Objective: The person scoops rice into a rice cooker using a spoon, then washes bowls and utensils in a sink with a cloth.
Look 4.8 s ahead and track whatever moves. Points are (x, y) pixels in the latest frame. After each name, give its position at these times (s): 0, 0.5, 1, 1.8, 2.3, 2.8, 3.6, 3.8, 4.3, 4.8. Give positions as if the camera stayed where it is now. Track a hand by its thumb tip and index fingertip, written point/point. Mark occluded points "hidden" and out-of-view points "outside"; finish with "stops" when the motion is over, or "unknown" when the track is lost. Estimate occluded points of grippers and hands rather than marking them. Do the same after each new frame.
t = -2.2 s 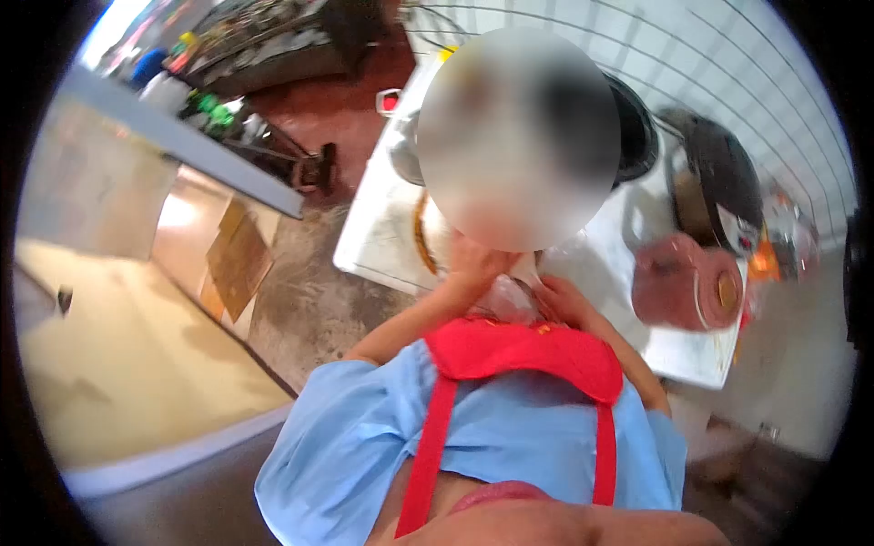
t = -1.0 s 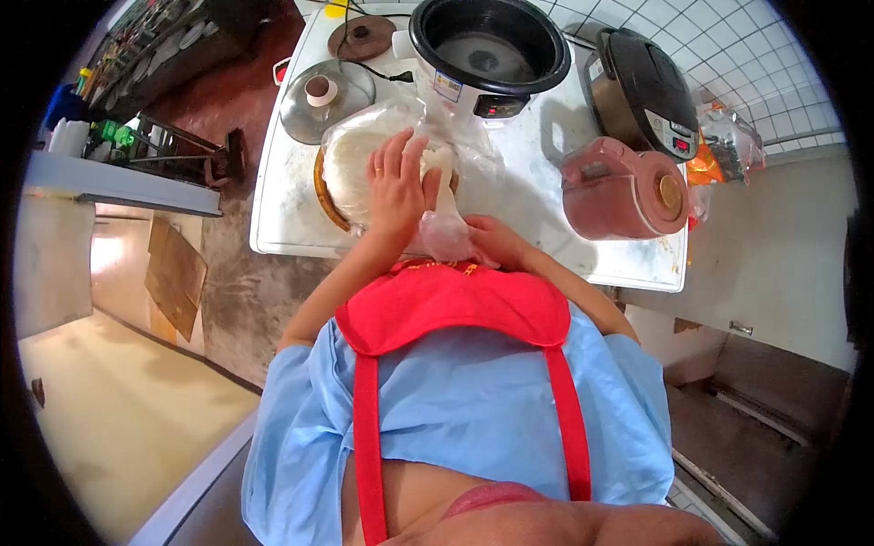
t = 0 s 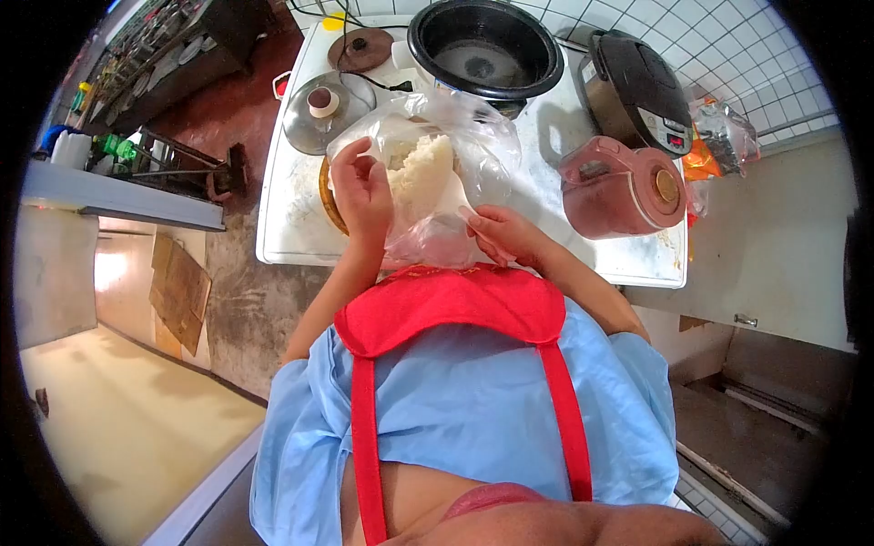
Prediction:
white plastic rice spoon: (455, 199) (462, 199) (474, 207) (523, 65) (501, 49) (472, 55) (476, 49) (496, 60) (486, 55) (480, 51)
clear plastic bag of rice: (423, 180) (412, 189) (411, 184) (404, 191) stops
left hand: (379, 167)/(367, 145) (372, 174)/(362, 155) (370, 173)/(360, 153) (328, 205)/(306, 187) (309, 213)/(292, 197) (299, 226)/(285, 214) (290, 227)/(276, 217) (285, 229)/(271, 220) (282, 235)/(268, 227) (281, 240)/(267, 231)
right hand: (468, 213)/(473, 237) (476, 219)/(481, 236) (495, 221)/(503, 243) (534, 73)/(548, 88) (546, 45)/(540, 47) (512, 53)/(506, 55) (521, 38)/(503, 41) (533, 41)/(517, 48) (516, 45)/(523, 51) (503, 45)/(518, 48)

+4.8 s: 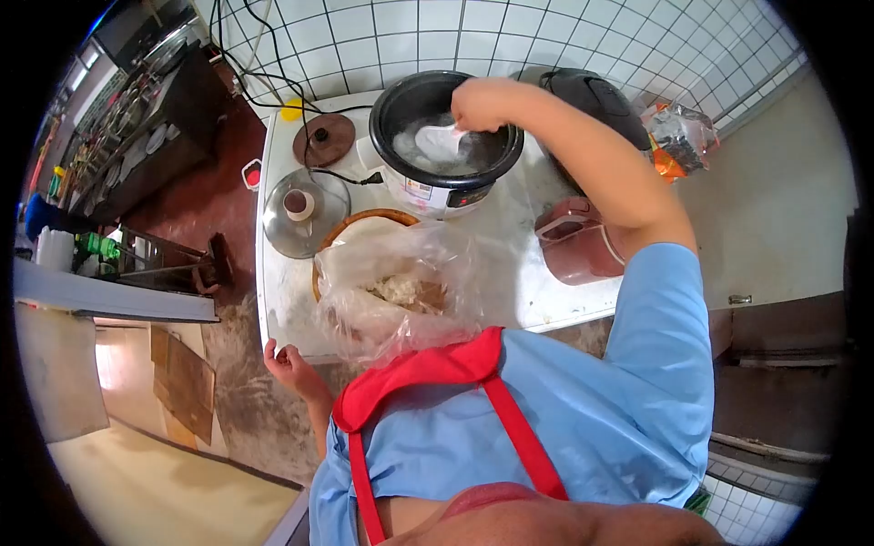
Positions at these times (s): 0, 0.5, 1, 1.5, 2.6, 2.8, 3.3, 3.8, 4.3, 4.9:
white plastic rice spoon: (442, 139) (420, 124) (439, 178) (420, 274) (436, 299) (436, 298) (437, 297) (435, 297) (454, 286) (491, 156)
left hand: (288, 349)/(274, 342) (288, 342)/(272, 335) (311, 337)/(293, 324) (400, 339)/(387, 321) (400, 300)/(375, 268) (402, 303)/(381, 271) (384, 301)/(380, 283) (356, 308)/(355, 300) (346, 341)/(340, 335) (343, 340)/(335, 333)
right hand: (463, 129)/(478, 128) (451, 116)/(453, 112) (533, 180)/(491, 166) (467, 268)/(464, 264) (446, 298)/(442, 304) (446, 302)/(452, 312) (449, 307)/(451, 314) (451, 303)/(450, 312) (485, 299)/(474, 302) (521, 172)/(508, 179)

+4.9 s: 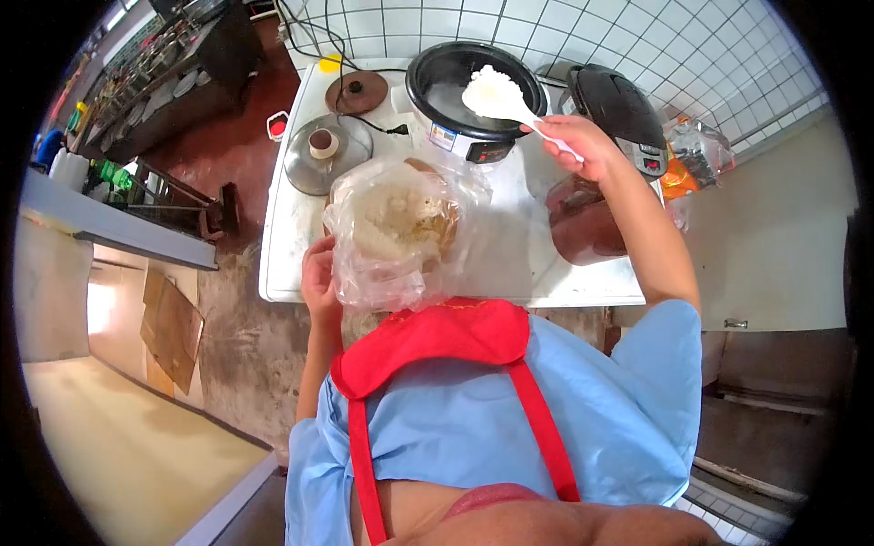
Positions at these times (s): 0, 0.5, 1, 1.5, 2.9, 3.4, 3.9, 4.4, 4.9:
white plastic rice spoon: (516, 109) (488, 90) (460, 86) (475, 86) (492, 93) (495, 87) (501, 104) (496, 80) (507, 185)
clear plastic bag of rice: (399, 227) (395, 225) (398, 225) (397, 225) (403, 212) (391, 214) (400, 222) (391, 225) (378, 226)
left hand: (345, 266)/(339, 258) (344, 268)/(336, 261) (344, 266)/(334, 260) (343, 270)/(335, 264) (366, 234)/(346, 194) (319, 226)/(311, 203) (310, 248)/(302, 222) (303, 272)/(297, 251) (271, 246)/(283, 237)
right hand: (541, 126)/(529, 132) (517, 95)/(502, 87) (495, 87)/(480, 82) (507, 91)/(494, 87) (519, 93)/(511, 93) (536, 96)/(517, 87) (538, 133)/(529, 112) (536, 110)/(530, 98) (534, 228)/(526, 213)

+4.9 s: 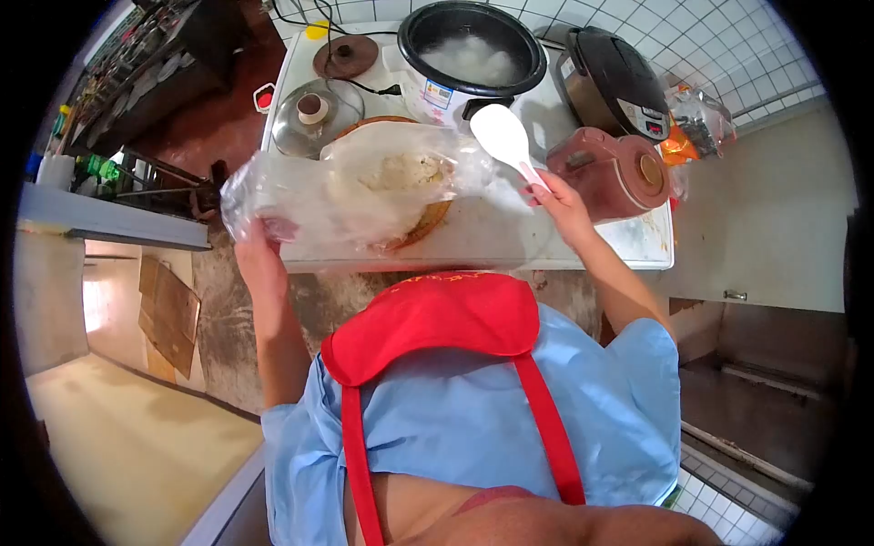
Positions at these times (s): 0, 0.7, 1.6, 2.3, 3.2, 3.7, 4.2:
white plastic rice spoon: (507, 142) (375, 74) (434, 157) hidden hidden hidden hidden
clear plastic bag of rice: (371, 186) (392, 198) (346, 179) (350, 219) hidden hidden hidden
left hand: (259, 215)/(271, 204) (390, 146)/(381, 128) (304, 184)/(300, 164) (404, 440)/(406, 439) (529, 516)/(530, 514) outside outside
right hand: (536, 186)/(526, 172) (423, 126)/(403, 111) (452, 191)/(452, 168) (389, 278)/(379, 286) (406, 483)/(404, 480) (425, 536)/(424, 535) outside

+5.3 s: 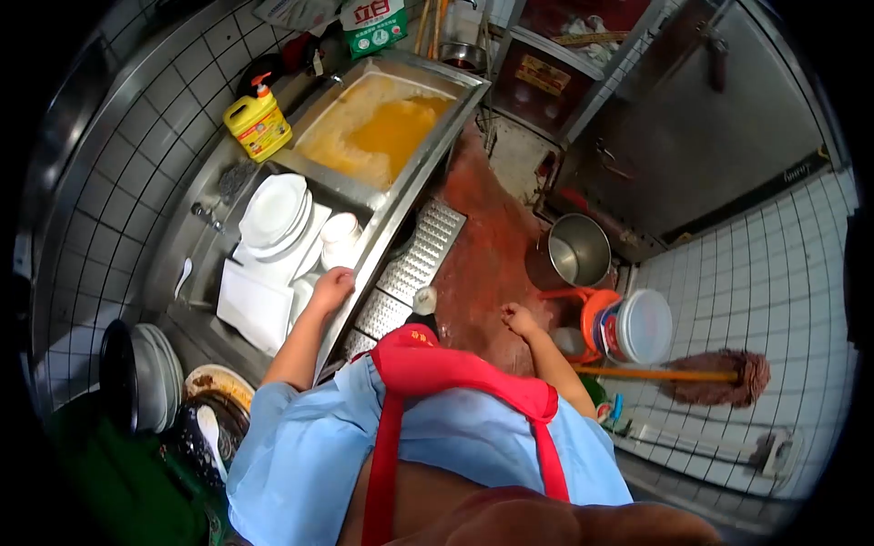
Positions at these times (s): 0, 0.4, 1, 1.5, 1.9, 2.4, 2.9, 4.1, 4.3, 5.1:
beige dishcloth: hidden hidden hidden hidden hidden (395, 103) (374, 118) (391, 111) (400, 116) (403, 135)
left hand: (352, 280)/(353, 275) (397, 163)/(392, 156) (389, 155)/(381, 151) (389, 154)/(384, 162) (394, 153)/(387, 162) (397, 128)/(383, 131) (388, 123)/(371, 130) (396, 128)/(402, 128) (386, 136)/(387, 146) (390, 142)/(383, 136)
right hand: (501, 316)/(501, 307) (502, 188)/(498, 184) (414, 131)/(405, 123) (389, 111)/(395, 111) (402, 119)/(407, 118) (397, 97)/(397, 100) (392, 126)/(383, 126) (385, 109)/(382, 121) (391, 109)/(384, 121) (407, 130)/(397, 128)

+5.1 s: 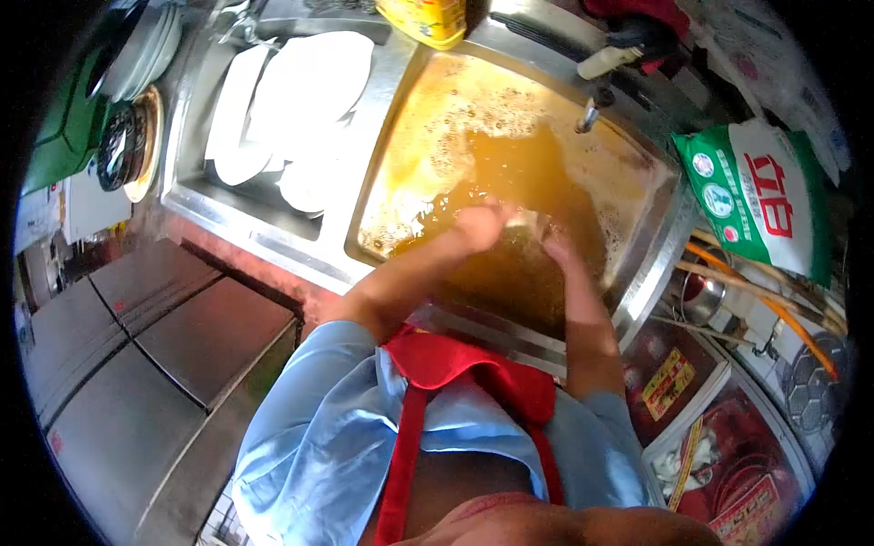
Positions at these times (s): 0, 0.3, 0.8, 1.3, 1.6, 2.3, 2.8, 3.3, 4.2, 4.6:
small white bowl: (516, 222) (540, 235) (435, 178) (305, 188) stops
small white bowl: hidden hidden hidden hidden hidden (539, 247) (510, 226) (528, 250) (503, 245) (502, 247)
beige dishcloth: (533, 229) (581, 236) hidden hidden hidden hidden (537, 274) (540, 212) hidden hidden
left hand: (489, 223)/(508, 207) (523, 244)/(558, 241) (401, 193)/(414, 150) (291, 200)/(281, 182) (293, 193)/(281, 179) (523, 233)/(528, 233) (504, 236)/(510, 225) (522, 272)/(529, 264) (523, 230)/(492, 225) (517, 256)/(495, 244)
right hand: (539, 237)/(548, 218) (582, 230)/(590, 217) (547, 229)/(550, 220) (515, 247)/(524, 235) (517, 259)/(524, 247) (573, 226)/(550, 221) (535, 253)/(535, 242) (539, 225)/(543, 215) (498, 255)/(495, 241) (513, 253)/(514, 244)

